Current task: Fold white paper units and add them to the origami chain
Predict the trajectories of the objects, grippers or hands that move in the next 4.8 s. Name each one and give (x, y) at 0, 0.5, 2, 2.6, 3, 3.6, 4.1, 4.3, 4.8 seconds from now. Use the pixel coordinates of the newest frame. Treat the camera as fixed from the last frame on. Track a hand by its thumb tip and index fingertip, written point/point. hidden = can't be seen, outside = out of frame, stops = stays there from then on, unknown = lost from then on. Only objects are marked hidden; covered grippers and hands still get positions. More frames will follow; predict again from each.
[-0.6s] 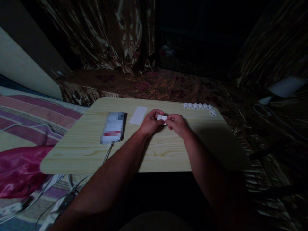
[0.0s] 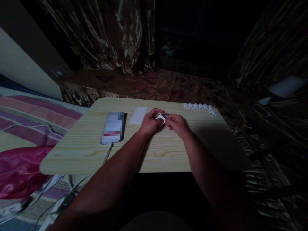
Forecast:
small folded white origami paper: (161, 119) (162, 121) (160, 120) (160, 120) (161, 121) (162, 122) (164, 123) stops

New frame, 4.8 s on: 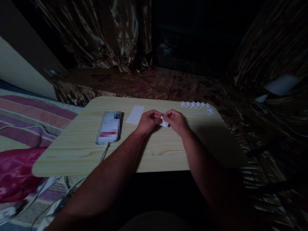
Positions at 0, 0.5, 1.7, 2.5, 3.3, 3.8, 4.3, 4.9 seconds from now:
left hand: (163, 120)/(162, 116) (164, 120)/(162, 116) (161, 116)/(160, 114) stops

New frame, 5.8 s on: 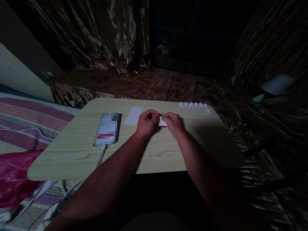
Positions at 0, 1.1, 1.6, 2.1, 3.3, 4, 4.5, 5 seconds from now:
small folded white origami paper: (162, 121) (162, 119) (161, 120) (160, 121) (161, 121) (160, 121) (159, 119) (157, 116)

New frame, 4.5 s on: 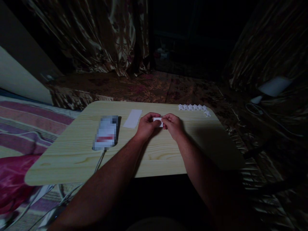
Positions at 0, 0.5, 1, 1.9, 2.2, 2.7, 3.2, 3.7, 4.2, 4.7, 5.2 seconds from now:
small folded white origami paper: (158, 121) (157, 119) (157, 118) (156, 117) (157, 120) (157, 125) (158, 126) (158, 126) (158, 130) (160, 131) (161, 132)
left hand: (161, 122)/(160, 117) (160, 121)/(157, 115) (159, 121)/(157, 115) (158, 121)/(156, 113) (157, 120)/(155, 116) (158, 122)/(157, 120) (158, 123)/(157, 120) (159, 123)/(158, 120) (161, 126)/(158, 122) (161, 128)/(159, 122) (161, 131)/(161, 123)
right hand: (162, 119)/(164, 120) (162, 119)/(163, 118) (162, 120)/(163, 120) (160, 122)/(162, 118) (161, 122)/(161, 119) (161, 123)/(161, 119) (161, 122)/(161, 120) (162, 122)/(161, 121) (162, 127)/(161, 124) (163, 126)/(163, 125) (163, 127)/(164, 126)

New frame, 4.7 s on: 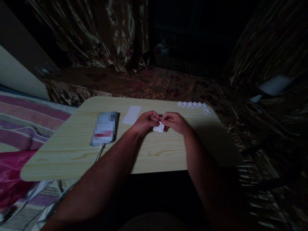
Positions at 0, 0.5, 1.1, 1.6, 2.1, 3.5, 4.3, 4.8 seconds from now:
small folded white origami paper: (159, 128) (160, 129) (161, 129) (162, 127) (163, 127) (162, 121) stops

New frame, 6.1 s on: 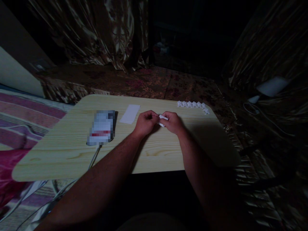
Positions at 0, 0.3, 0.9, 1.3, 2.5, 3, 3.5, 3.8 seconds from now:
small folded white origami paper: (163, 119) (163, 119) (162, 118) (162, 117) (158, 119) (156, 114) stops
left hand: (159, 118)/(158, 119) (160, 117)/(158, 119) (159, 115)/(157, 118) (160, 117)/(158, 117) (159, 117)/(155, 112) stops
right hand: (161, 120)/(161, 121) (161, 119)/(161, 120) (161, 121)/(160, 120) (161, 119)/(160, 119) (161, 118)/(162, 117) (162, 115)/(164, 114) (161, 117)/(160, 115) (159, 117)/(161, 116)

